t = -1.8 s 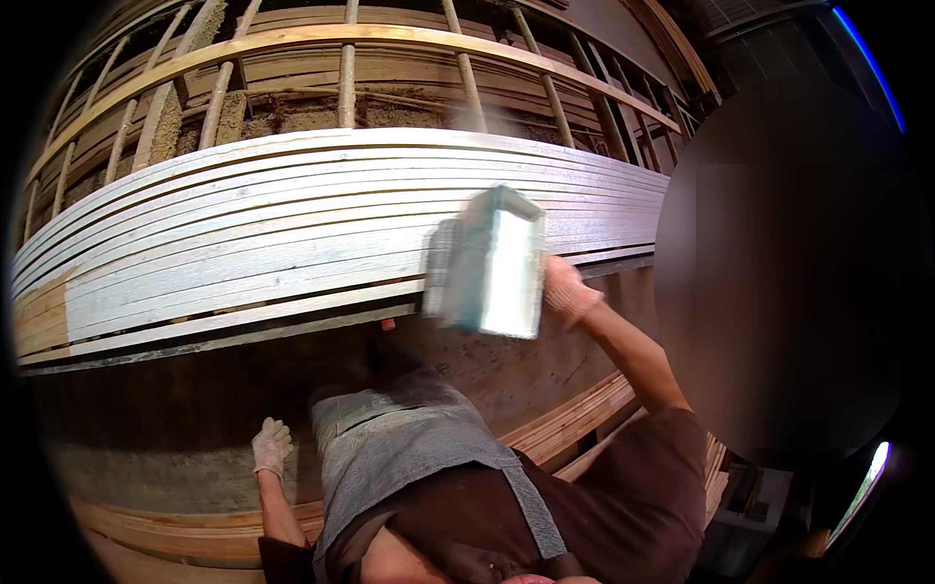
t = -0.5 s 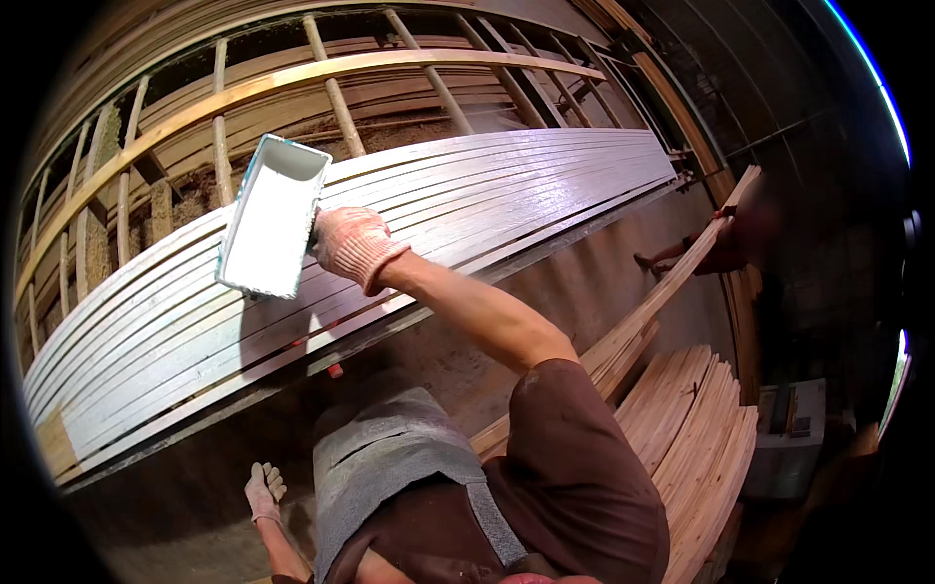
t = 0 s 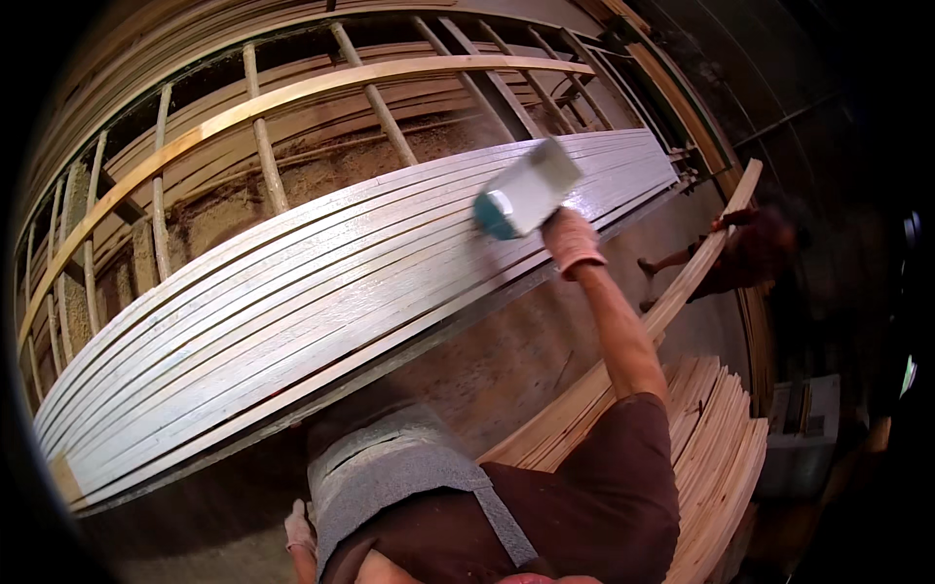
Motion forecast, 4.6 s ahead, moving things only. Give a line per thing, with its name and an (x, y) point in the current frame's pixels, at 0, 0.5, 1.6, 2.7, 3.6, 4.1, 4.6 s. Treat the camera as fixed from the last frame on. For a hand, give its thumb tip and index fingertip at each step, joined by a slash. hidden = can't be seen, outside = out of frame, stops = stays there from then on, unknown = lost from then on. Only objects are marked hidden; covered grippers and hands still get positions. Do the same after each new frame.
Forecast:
teal glue applicator box with handle: (526, 190) (597, 174) (110, 332) hidden (127, 430) (57, 378) hidden
left hand: (296, 499)/(309, 505) (309, 521)/(325, 531) (265, 578)/(270, 583) (148, 575)/(151, 579) (130, 537)/(140, 538) (141, 555)/(149, 558) unknown
right hand: (544, 217)/(550, 221) (610, 206)/(612, 210) (131, 341)/(132, 331) unknown

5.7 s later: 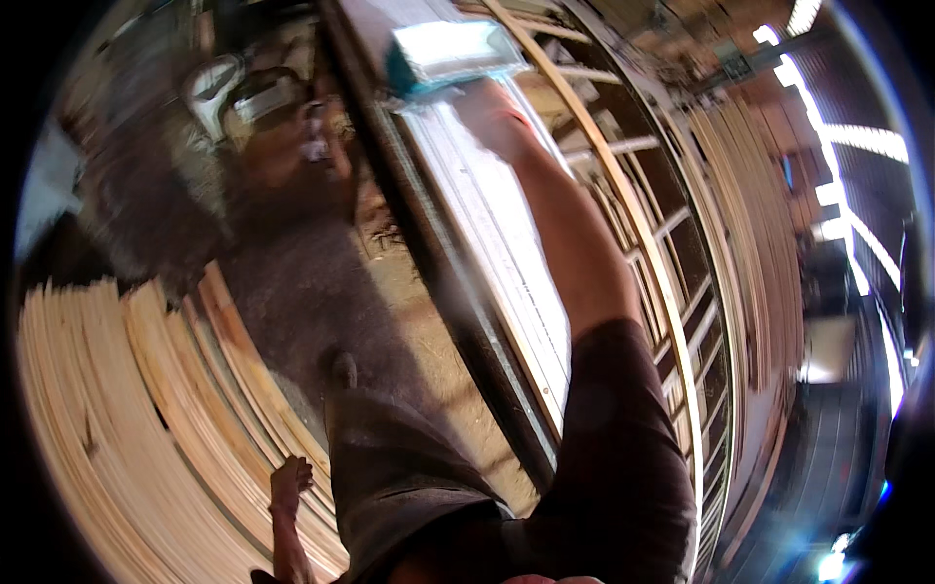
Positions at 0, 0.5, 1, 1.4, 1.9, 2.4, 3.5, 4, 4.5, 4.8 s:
teal glue applicator box with handle: (453, 58) (534, 323) (629, 568) (645, 488) (564, 169) (471, 50) (403, 34) outside outside outside
left hand: (293, 455)/(306, 462) (281, 384)/(281, 402) (361, 406)/(357, 415) (312, 427)/(309, 441) (236, 348)/(227, 359) (207, 248)/(208, 265) (167, 189)/(155, 193) (187, 135)/(191, 143) (185, 179)/(191, 195) (165, 201)/(177, 219)
right hand: (460, 97)/(457, 90) (546, 368)/(547, 358) (614, 583)/(616, 577) (623, 505)/(626, 499) (554, 207)/(564, 209) (467, 96)/(471, 96) (421, 86)/(430, 88) outside outside outside

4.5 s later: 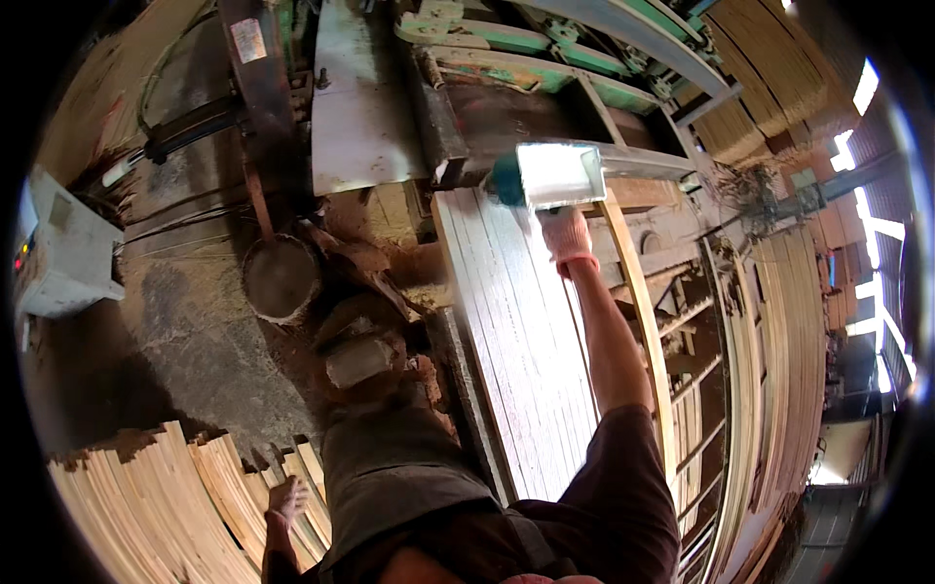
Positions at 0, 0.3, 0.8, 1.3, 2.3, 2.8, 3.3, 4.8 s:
teal glue applicator box with handle: (548, 175) (563, 203) (542, 199) (383, 377) (341, 360) hidden hidden hidden
long bare wooden plank: (659, 380) (659, 380) (659, 380) (659, 380) (659, 380) (659, 466) (692, 441) (692, 441)
small bundle of glue-edged wooden strips: (592, 490) (592, 490) (592, 490) (592, 490) (592, 490) (592, 490) (592, 490) (713, 445)
left hand: (294, 478)/(301, 485) (280, 501)/(293, 506) (263, 483)/(276, 488) (256, 504)/(266, 514) (299, 432)/(304, 439) (332, 470)/(332, 481) (371, 454)/(367, 467) (359, 446)/(353, 457)
right hand: (538, 221)/(548, 216) (545, 233)/(554, 232) (542, 240)/(551, 254) (390, 406)/(400, 405) (560, 546)/(557, 530) (653, 464)/(651, 463) (625, 467)/(606, 472) (692, 438)/(689, 427)

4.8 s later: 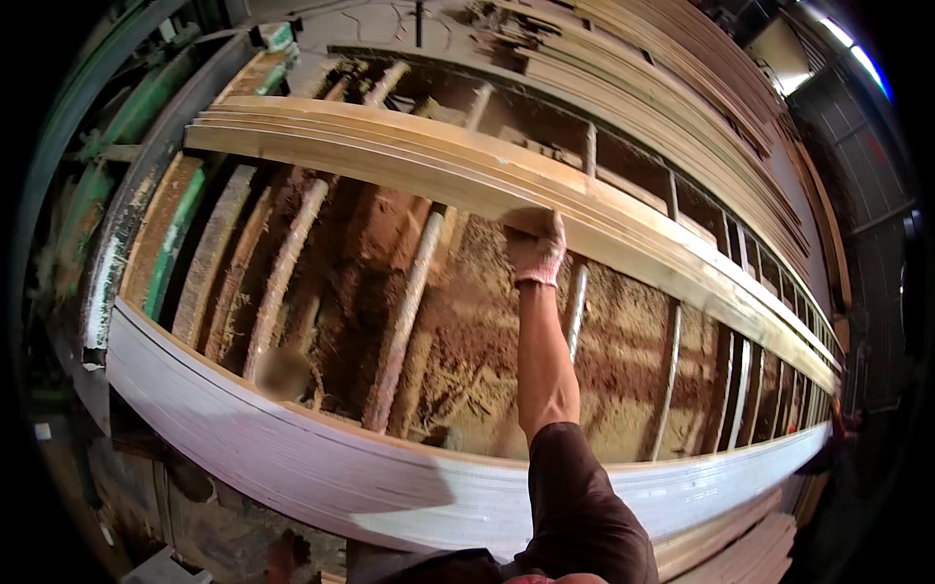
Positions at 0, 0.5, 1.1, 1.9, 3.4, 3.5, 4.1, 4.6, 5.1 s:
small bundle of glue-edged wooden strips: (562, 209) (556, 251) (551, 182) (551, 182) (551, 182) (551, 182) (551, 182) (551, 182) hidden
bundle of glue-edged wooden strips: (504, 485) (504, 485) (504, 485) (504, 485) (504, 485) (504, 485) (525, 265) (507, 371) (504, 396)
left hand: (294, 530)/(304, 539) (312, 521)/(321, 526) (318, 515)/(327, 523) (315, 525)/(324, 536) (315, 524)/(327, 534) (318, 520)/(330, 530) (308, 512)/(320, 524) (319, 518)/(330, 524) (322, 538)/(336, 539)
right hand: (561, 211)/(544, 202) (544, 235)/(535, 235) (514, 382)/(507, 383) (513, 342)/(522, 333) (559, 260)/(537, 280) (519, 373)/(497, 371) (545, 275)/(531, 270) (529, 378)/(512, 381) (545, 373)/(511, 395)

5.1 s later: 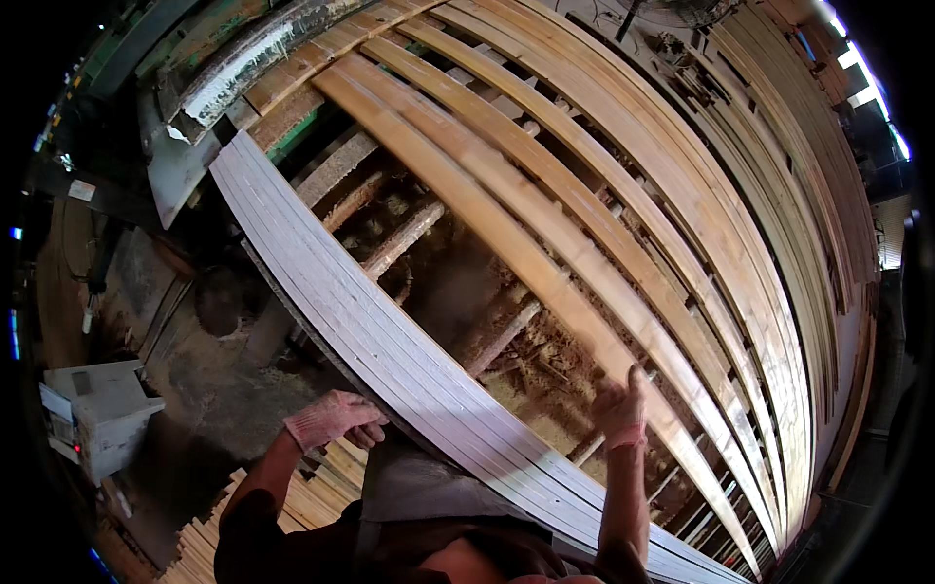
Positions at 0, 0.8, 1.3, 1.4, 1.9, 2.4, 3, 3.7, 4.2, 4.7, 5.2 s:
bundle of glue-edged wooden strips: (628, 358) (715, 359) stops
wide bundle of glue-edged wooden strips: (475, 431) (491, 364) (590, 408) (600, 421) (607, 427) (616, 411) (641, 368) (637, 387) (629, 394) (622, 400) (602, 400)
left hand: (376, 415)/(383, 423) (437, 366)/(431, 374) (460, 322)/(455, 320) (444, 309)/(439, 311) (388, 236)/(418, 233) (393, 231)/(418, 227) (445, 191)/(468, 194) (449, 201)/(455, 200) (462, 206)/(456, 204) (462, 219)/(466, 231) (454, 248)/(453, 251)
right hand: (640, 364)/(606, 369) (586, 352)/(585, 358) (536, 439)/(524, 431) (557, 435)/(547, 424) (554, 424)/(551, 411) (570, 415)/(567, 401) (616, 372)/(605, 338) (622, 408)/(605, 371) (617, 402)/(602, 371) (599, 398)/(585, 380) (587, 406)/(573, 390)

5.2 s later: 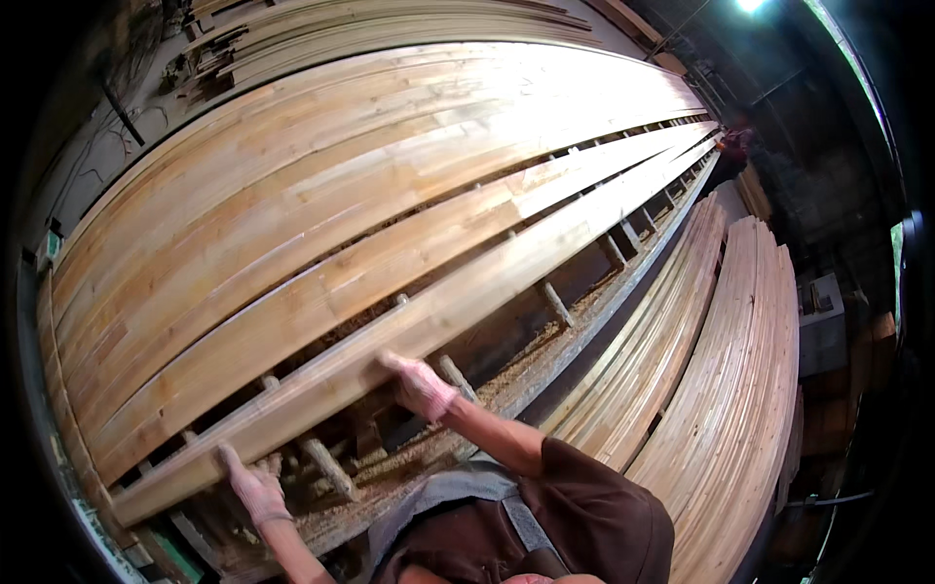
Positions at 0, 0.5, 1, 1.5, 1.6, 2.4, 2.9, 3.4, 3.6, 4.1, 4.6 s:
teal glue applicator box with handle: hidden hidden hidden hidden hidden (315, 575) (315, 575) (315, 575) (306, 565) outside (584, 314)
wide bundle of glue-edged wooden strips: (402, 314) (408, 286) (379, 287) (351, 316) (348, 308) (277, 279) stops
single glue-edged wooden strip: hidden (418, 336) (394, 337) (354, 372) (354, 370) (371, 395) (329, 481) outside stops
left hand: (219, 446)/(230, 436) (228, 448)/(235, 439) (224, 442)/(237, 436) (231, 432)/(250, 428) (231, 430)/(253, 431) (254, 493)/(258, 471) (302, 536)/(292, 519) (426, 581)/(429, 574) outside (419, 580)/(430, 576) (423, 501)/(432, 501)
right hand: (382, 354)/(368, 359) (380, 359)/(368, 362) (372, 351)/(361, 359) (381, 348)/(367, 354) (380, 342)/(375, 352) (432, 409)/(402, 364) (430, 392)/(427, 379) (361, 570)/(340, 550) (331, 554)/(325, 546) outside (589, 318)/(573, 298)

